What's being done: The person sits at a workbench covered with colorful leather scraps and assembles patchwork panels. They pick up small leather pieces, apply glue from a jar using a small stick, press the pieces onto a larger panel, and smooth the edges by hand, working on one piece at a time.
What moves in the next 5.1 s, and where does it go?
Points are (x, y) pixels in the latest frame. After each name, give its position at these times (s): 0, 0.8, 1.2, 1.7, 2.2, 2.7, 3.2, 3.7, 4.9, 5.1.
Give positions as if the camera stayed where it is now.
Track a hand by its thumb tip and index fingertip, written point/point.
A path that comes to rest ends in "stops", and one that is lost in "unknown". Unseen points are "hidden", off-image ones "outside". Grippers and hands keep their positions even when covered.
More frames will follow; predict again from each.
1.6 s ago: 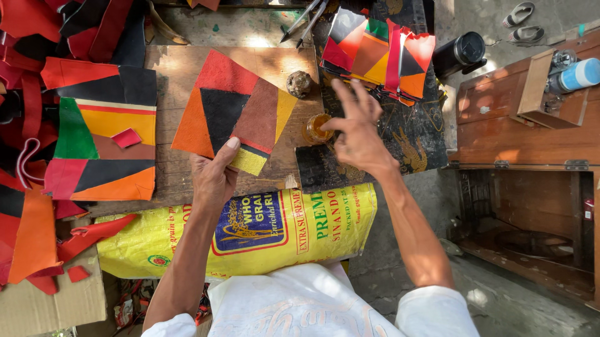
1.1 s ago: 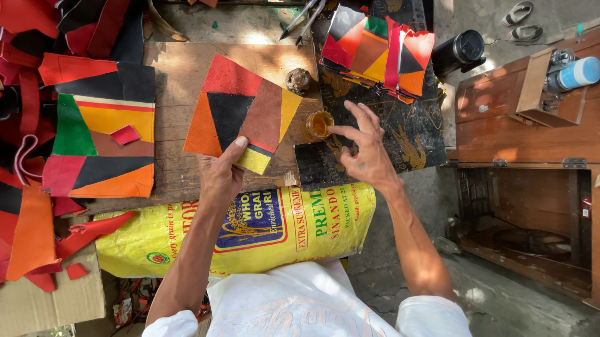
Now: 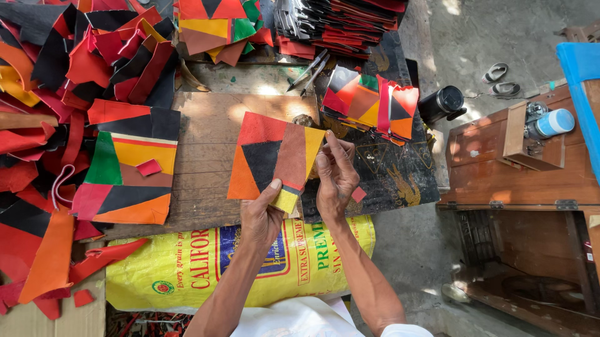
small multicolored patchwork leather panel: (276, 161) (270, 153) (263, 146) (259, 143) (258, 143) (258, 142) (267, 147) (284, 159) (411, 183) (409, 181)
left hand: (275, 182)/(271, 167) (271, 173)/(264, 157) (267, 167)/(257, 153) (265, 164)/(254, 151) (264, 163)/(252, 149) (264, 162)/(253, 148) (268, 170)/(264, 158) (280, 180)/(272, 160) (389, 191)/(392, 182) (382, 196)/(386, 191)
right hand: (319, 157)/(328, 136) (303, 170)/(310, 150) (299, 174)/(297, 162) (303, 180)/(291, 169) (304, 185)/(291, 179) (302, 189)/(287, 181) (314, 165)/(306, 146) (355, 145)/(374, 114) (437, 200)/(475, 201) (431, 185)/(462, 174)

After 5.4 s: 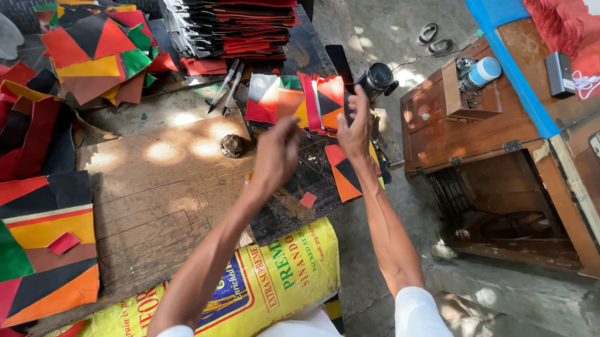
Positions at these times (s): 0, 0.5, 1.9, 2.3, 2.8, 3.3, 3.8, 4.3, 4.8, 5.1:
narrow red leather strip: (310, 101) (310, 101) (310, 101) (311, 96) (297, 93) (225, 135) (192, 161) (200, 200) (224, 215) (227, 227)
left hand: (296, 138)/(301, 126) (285, 129)/(299, 105) (313, 121)/(302, 120) (309, 107)/(299, 106) (294, 101)/(293, 94) (218, 150)/(225, 134) (199, 179)/(201, 166) (201, 187)/(190, 170) (225, 213)/(220, 179) (231, 222)/(230, 180)
right hand: (339, 115)/(357, 85) (338, 105)/(355, 77) (331, 122)/(349, 89) (330, 123)/(340, 89) (329, 118)/(328, 91) (288, 188)/(268, 180) (289, 181)/(269, 179) (287, 182)/(271, 182) (282, 176)/(270, 181) (247, 199)/(243, 178)

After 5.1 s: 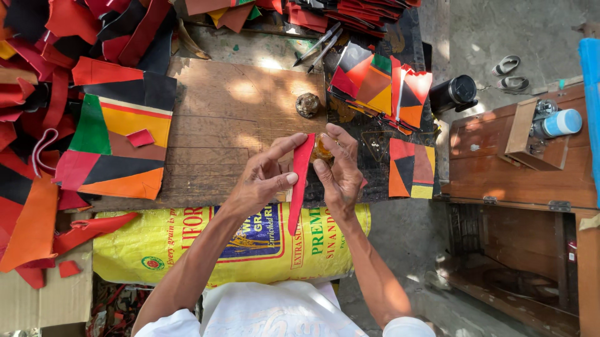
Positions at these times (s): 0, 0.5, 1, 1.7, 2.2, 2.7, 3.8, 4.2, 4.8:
narrow red leather strip: (300, 180) (299, 170) (299, 156) (303, 142) (299, 131) (300, 135) (259, 137) (259, 156) (298, 179)
left hand: (298, 178)/(304, 138) (297, 168)/(301, 128) (297, 153)/(299, 125) (301, 159)/(303, 119) (302, 161)/(295, 106) (301, 162)/(297, 111) (248, 156)/(239, 123) (255, 155)/(232, 111) (296, 176)/(301, 148)
right hand: (315, 162)/(320, 140) (319, 167)/(314, 157) (321, 172)/(312, 161) (316, 174)/(311, 153) (323, 179)/(311, 169) (323, 169)/(311, 156) (345, 159)/(329, 153) (345, 154)/(330, 151) (314, 162)/(320, 140)

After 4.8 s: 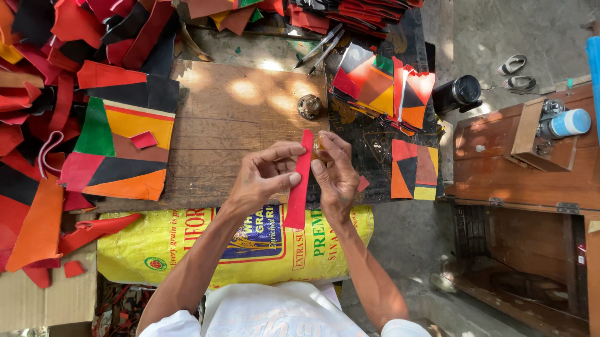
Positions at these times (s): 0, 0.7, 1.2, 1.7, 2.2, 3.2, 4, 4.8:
narrow red leather strip: (300, 181) (298, 180) (296, 167) (297, 149) (291, 139) (306, 159) (440, 173) (454, 167)
left hand: (298, 177)/(302, 149) (299, 183)/(307, 148) (296, 171)/(302, 136) (296, 168)/(299, 129) (296, 166)/(295, 116) (298, 184)/(308, 133) (400, 186)/(405, 154) (415, 175)/(419, 147)
right hand: (316, 163)/(322, 141) (317, 162)/(322, 138) (312, 170)/(311, 150) (311, 176)/(315, 147) (308, 182)/(309, 157) (322, 166)/(321, 143) (454, 205)/(492, 201) (422, 199)/(456, 203)

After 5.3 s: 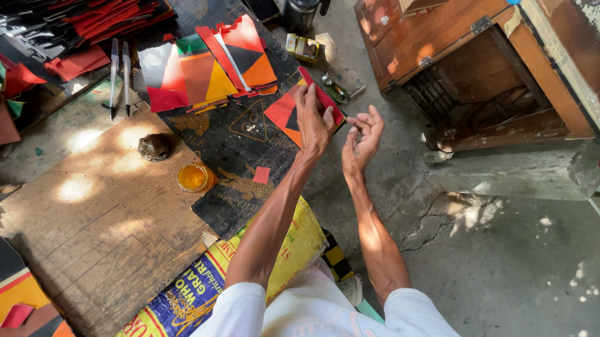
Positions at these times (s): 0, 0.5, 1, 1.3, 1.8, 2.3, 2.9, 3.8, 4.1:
red, black and orange leather piece: (247, 53) (247, 53) (247, 53) (247, 53) (247, 53) (244, 42) outside (127, 227) (153, 226)
left hand: (331, 105)/(312, 76) (308, 111)/(303, 86) (214, 52)/(200, 35) (219, 13)/(208, 18) (229, 20)/(213, 23) (229, 17)/(211, 20) (216, 15)/(218, 20) (119, 229)/(65, 216) (156, 223)/(141, 205)
right hand: (353, 130)/(371, 107) (337, 128)/(340, 95) (302, 85)/(298, 61) (265, 82)/(253, 42) (255, 81)/(251, 43) (259, 56)/(247, 22) (306, 15)/outside (235, 162)/(211, 160) (236, 159)/(218, 163)

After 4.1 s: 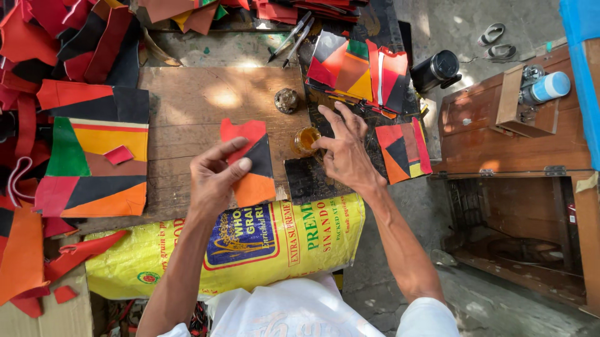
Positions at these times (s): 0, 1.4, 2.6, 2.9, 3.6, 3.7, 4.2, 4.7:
red, black and orange leather piece: (249, 162) (270, 165) (273, 163) (272, 163) (269, 157) (267, 155) (262, 148) (255, 141)
left hand: (246, 162)/(243, 141) (277, 175)/(271, 138) (280, 173)/(275, 136) (278, 171)/(273, 135) (281, 171)/(270, 126) (280, 169)/(268, 124) (278, 163)/(264, 117) (276, 158)/(250, 108)
right hand: (332, 154)/(318, 148) (293, 164)/(299, 127) (299, 162)/(299, 134) (298, 163)/(297, 140) (296, 172)/(295, 136) (295, 175)/(291, 143) (295, 181)/(288, 154) (288, 184)/(286, 160)

